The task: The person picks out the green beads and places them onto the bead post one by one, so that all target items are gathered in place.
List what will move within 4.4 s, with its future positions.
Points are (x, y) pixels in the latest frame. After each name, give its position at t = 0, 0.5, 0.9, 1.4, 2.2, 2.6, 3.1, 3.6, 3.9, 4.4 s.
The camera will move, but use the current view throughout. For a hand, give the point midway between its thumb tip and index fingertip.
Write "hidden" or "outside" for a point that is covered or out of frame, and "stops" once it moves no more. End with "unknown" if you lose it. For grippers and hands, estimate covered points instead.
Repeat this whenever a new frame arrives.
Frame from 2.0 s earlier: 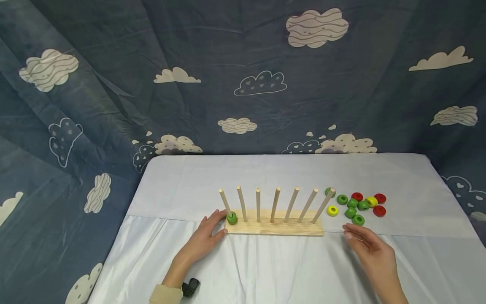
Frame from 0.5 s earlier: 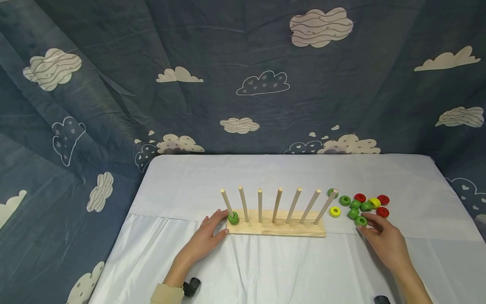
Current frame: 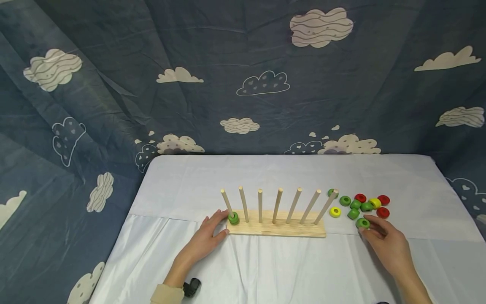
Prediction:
green wooden bead: (363, 224) (366, 219) (367, 214) (364, 207) (357, 188) (355, 180) (347, 176) (332, 170) (320, 170) (302, 171)
right hand: (369, 222) (371, 216) (372, 210) (368, 205) (362, 188) (360, 182) (351, 178) (338, 173) (326, 174) (309, 176)

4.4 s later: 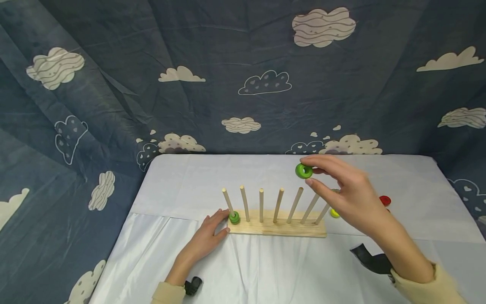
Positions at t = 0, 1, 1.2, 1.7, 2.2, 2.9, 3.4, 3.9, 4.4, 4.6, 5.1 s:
green wooden bead: (304, 171) (267, 173) (261, 175) (246, 177) (231, 181) (225, 186) (224, 189) (224, 192) (230, 206) (233, 215) (233, 215)
right hand: (310, 176) (275, 177) (269, 178) (253, 180) (238, 183) (232, 188) (231, 192) (232, 193) (232, 191) (233, 189) (236, 199)

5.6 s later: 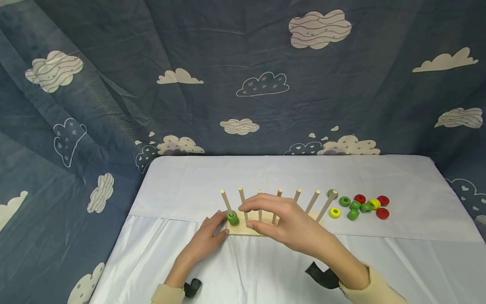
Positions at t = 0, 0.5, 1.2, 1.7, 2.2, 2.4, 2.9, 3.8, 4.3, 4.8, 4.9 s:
right hand: (251, 218) (270, 231) (290, 239) (311, 234) (333, 227) (340, 224) (354, 214) (357, 213) (358, 214) (361, 209) (361, 208)

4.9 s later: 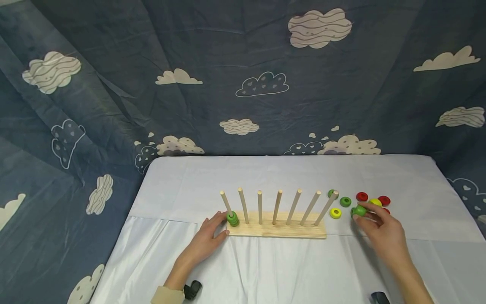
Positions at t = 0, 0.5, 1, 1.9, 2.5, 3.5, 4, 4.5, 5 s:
green wooden bead: (359, 212) (365, 203) (364, 194) (355, 178) (339, 173) (305, 167) (290, 168) (275, 170) (260, 173)
right hand: (362, 208) (368, 202) (366, 191) (357, 177) (342, 174) (310, 172) (296, 173) (282, 175) (267, 177)

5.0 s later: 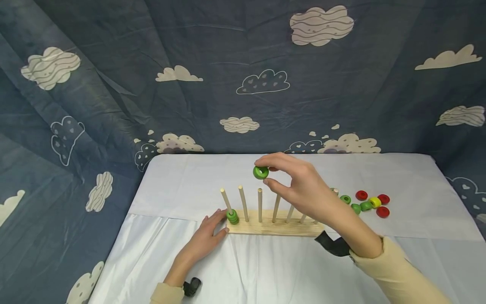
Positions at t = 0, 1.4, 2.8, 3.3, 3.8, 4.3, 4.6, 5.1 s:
green wooden bead: (260, 171) (223, 184) (228, 205) (231, 212) stops
right hand: (267, 175) (231, 187) (229, 193) (229, 193) (241, 218) (260, 232) (275, 238) (302, 240)

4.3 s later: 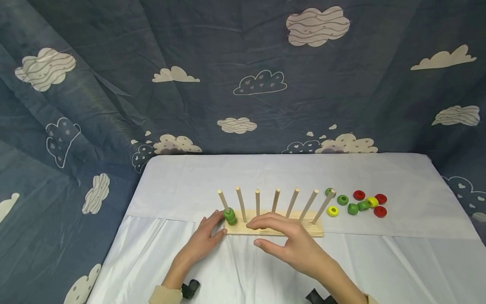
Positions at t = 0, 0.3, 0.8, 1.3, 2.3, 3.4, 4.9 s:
right hand: (258, 233) (272, 239) (300, 240) (324, 233) (356, 215) (354, 209) (356, 208)

